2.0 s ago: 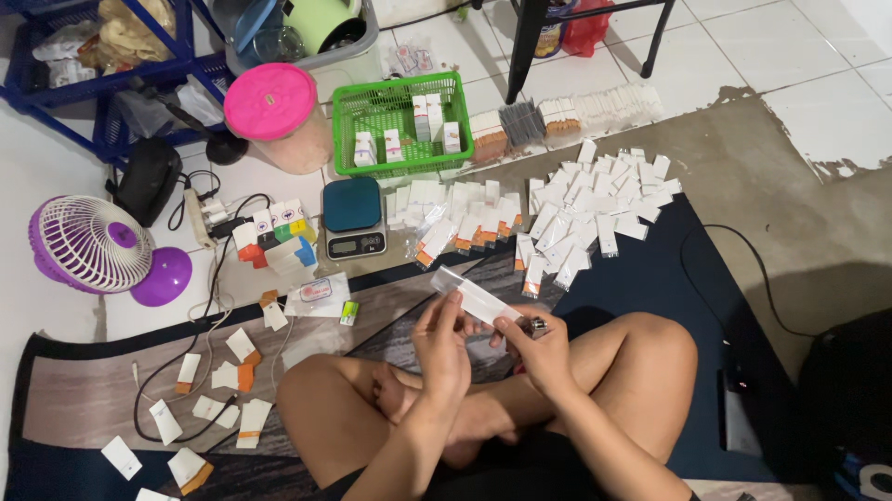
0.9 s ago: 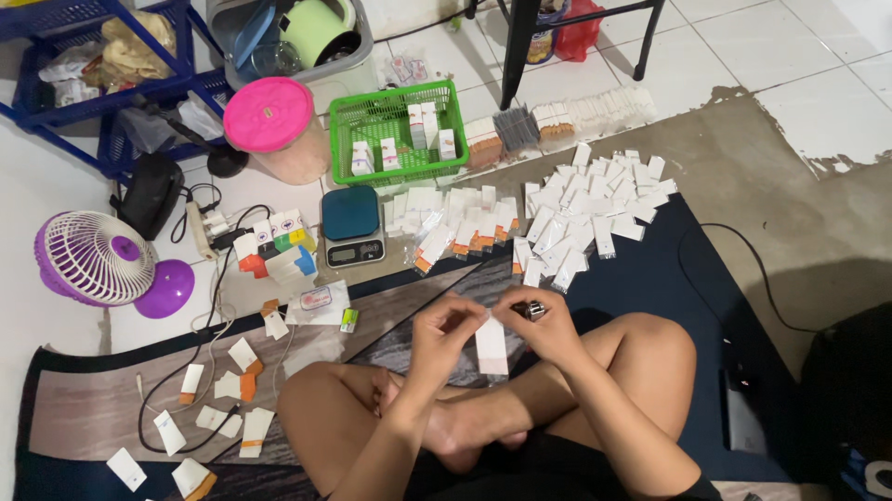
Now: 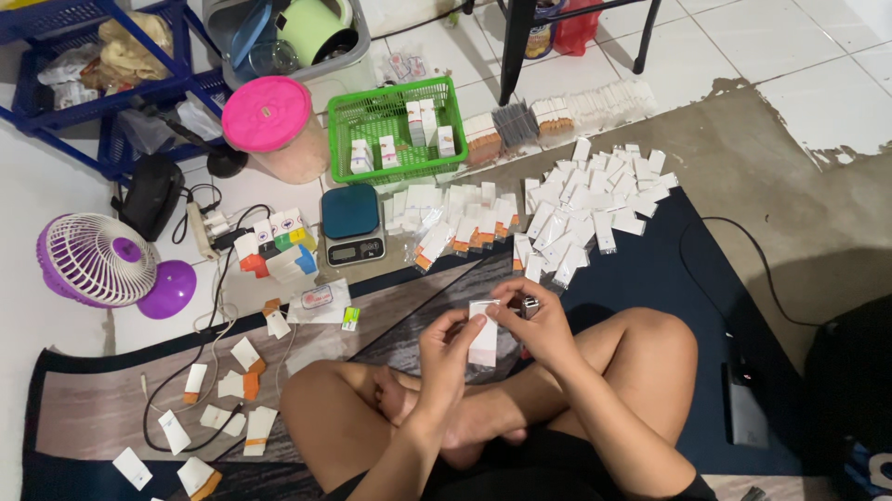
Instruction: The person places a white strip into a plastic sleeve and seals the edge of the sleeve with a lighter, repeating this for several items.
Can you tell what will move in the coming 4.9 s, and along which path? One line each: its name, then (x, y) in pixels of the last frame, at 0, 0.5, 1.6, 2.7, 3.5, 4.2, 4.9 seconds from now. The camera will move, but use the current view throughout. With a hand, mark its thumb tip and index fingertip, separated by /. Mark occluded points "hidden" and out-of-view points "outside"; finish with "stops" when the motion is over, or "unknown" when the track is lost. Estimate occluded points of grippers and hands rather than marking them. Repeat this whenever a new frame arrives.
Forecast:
red and silver stapler: (528, 319) (536, 309) (607, 276) (577, 273) (547, 293) (545, 299) (566, 306)
white strip in clear plastic sleeve: (482, 334) (497, 323) (491, 323) (527, 262) stops
white strip in clear plastic sleeve: hidden hidden hidden (413, 243) (487, 273) (492, 291) (500, 319)
left hand: (485, 315)/(480, 312) (500, 325)/(493, 322) (495, 338)/(486, 330) (417, 253)/(414, 252) (466, 268)/(464, 264) (481, 290)/(475, 284) (474, 311)/(489, 316)
right hand: (488, 307)/(495, 293) (561, 266)/(549, 291) (634, 241)/(619, 260) (590, 244)/(583, 261) (512, 278)/(512, 277) (511, 281)/(509, 275) (528, 314)/(517, 311)

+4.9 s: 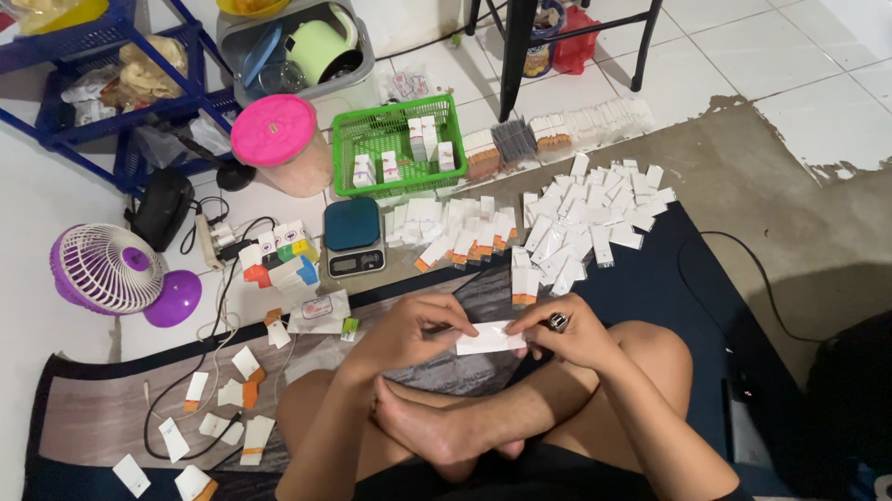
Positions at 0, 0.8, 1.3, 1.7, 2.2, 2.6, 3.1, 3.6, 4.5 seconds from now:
red and silver stapler: (555, 326) (536, 328) (521, 335) (534, 313) (535, 309) (534, 316) (535, 324) (545, 321) (530, 316)
white strip in clear plastic sleeve: (489, 338) (473, 302) (471, 298) (476, 305) (494, 335) (494, 336) (487, 326) (504, 326) (510, 337)
left hand: (462, 330)/(477, 335) (487, 308)/(481, 329) (451, 292)/(451, 288) (470, 294)/(465, 287) (487, 305)/(487, 297) (487, 306)/(486, 313) (490, 311)/(485, 309) (506, 328)/(501, 322) (516, 344)/(505, 337)
right hand: (518, 333)/(507, 331) (492, 320)/(493, 309) (486, 318)/(485, 310) (493, 311)/(495, 281) (497, 298)/(499, 294) (496, 308)/(498, 301) (523, 284)/(518, 275) (565, 297)/(561, 290) (551, 273)/(548, 275)

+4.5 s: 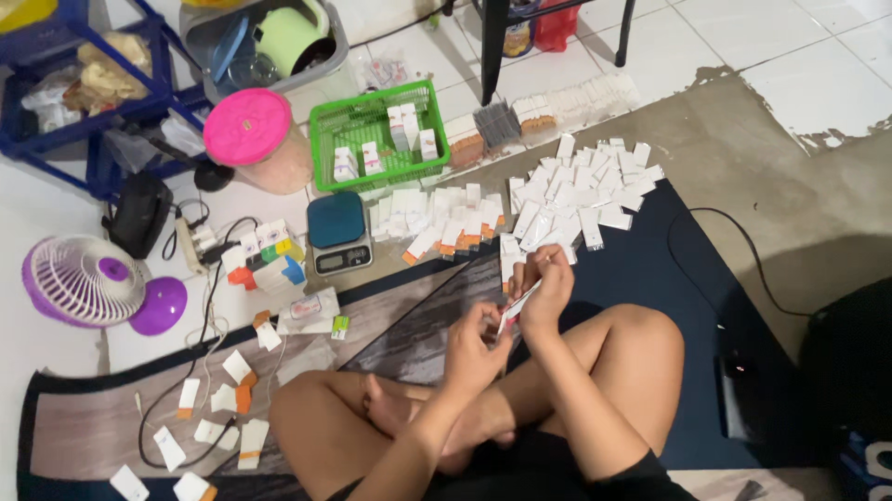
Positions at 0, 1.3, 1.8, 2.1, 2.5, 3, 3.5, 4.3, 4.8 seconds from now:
red and silver stapler: (520, 302) (574, 288) (568, 288) (542, 300) (526, 304) (525, 315) (530, 309) (555, 306) (561, 308)
white strip in clear plastic sleeve: (500, 324) (503, 276) stops
white strip in clear plastic sleeve: hidden hidden (413, 239) (454, 252) (477, 266) (475, 282) (474, 269) (488, 291) (480, 300)
left hand: (508, 331)/(496, 325) (427, 256)/(421, 247) (420, 240)/(414, 243) (462, 238)/(460, 238) (492, 286)/(474, 250) (486, 310)/(473, 256) (446, 269)/(448, 265) (467, 286)/(466, 275) (468, 312)/(475, 297)
right hand: (539, 257)/(536, 260) (585, 250)/(577, 256) (579, 259)/(569, 268) (521, 261)/(514, 255) (501, 262)/(502, 269) (498, 272)/(497, 277) (499, 269)/(500, 262) (516, 282)/(507, 269) (516, 308)/(506, 299)

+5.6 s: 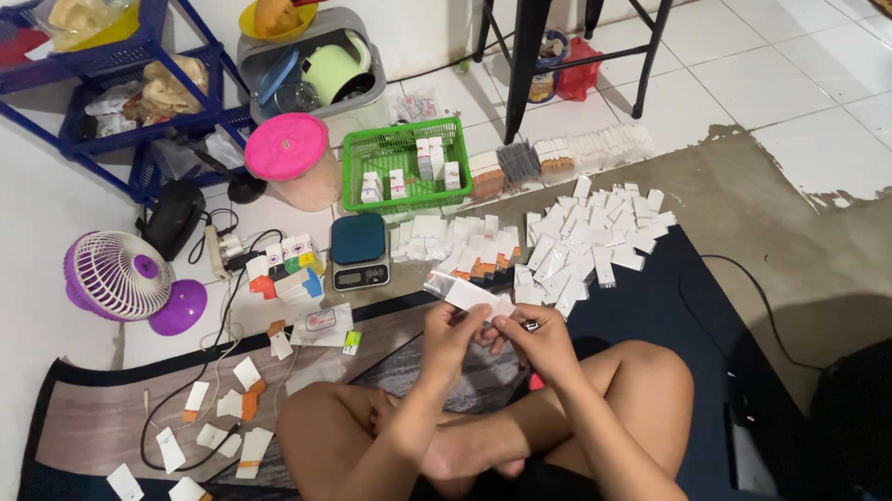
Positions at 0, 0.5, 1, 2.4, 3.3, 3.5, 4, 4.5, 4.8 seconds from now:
red and silver stapler: (532, 348) (520, 358) (550, 334) (535, 331) (533, 347) (529, 348) (556, 309) stops
white strip in clear plastic sleeve: (470, 295) (475, 291) (489, 303) (492, 328) (483, 328) (486, 329) (496, 336) (502, 334) (507, 333)
left hand: (491, 307)/(485, 314) (462, 285)/(463, 286) (488, 305)/(483, 301) (497, 317)/(495, 319) (490, 311)/(487, 313) (491, 313)/(490, 315) (498, 320)/(496, 324) (515, 325)/(515, 329) (517, 327)/(517, 332)
right hand: (491, 319)/(493, 326) (499, 321)/(494, 319) (508, 309)/(509, 277) (504, 305)/(511, 296) (502, 307)/(498, 306) (505, 301)/(500, 301) (572, 275)/(594, 260) (574, 284)/(592, 272) (581, 271)/(584, 268)

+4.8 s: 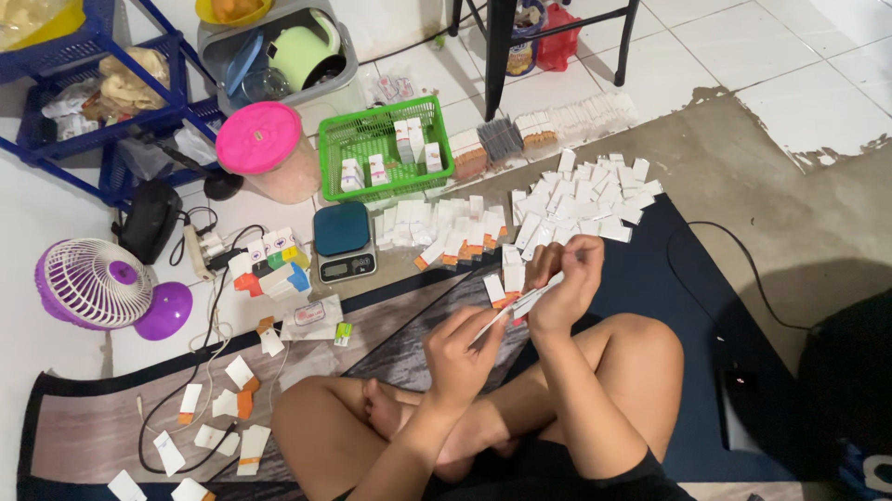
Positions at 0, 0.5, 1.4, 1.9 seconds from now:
red and silver stapler: (537, 295) (578, 282) (564, 288) (554, 293)
white strip in clear plastic sleeve: (493, 321) (478, 320) (496, 293) (496, 293)
left hand: (504, 314)/(504, 319) (482, 331)/(475, 327) (435, 258)/(427, 248) (416, 257)/(404, 249)
right hand: (567, 252)/(569, 249) (609, 244)/(600, 243) (577, 249)/(566, 254) (561, 254)/(554, 257)

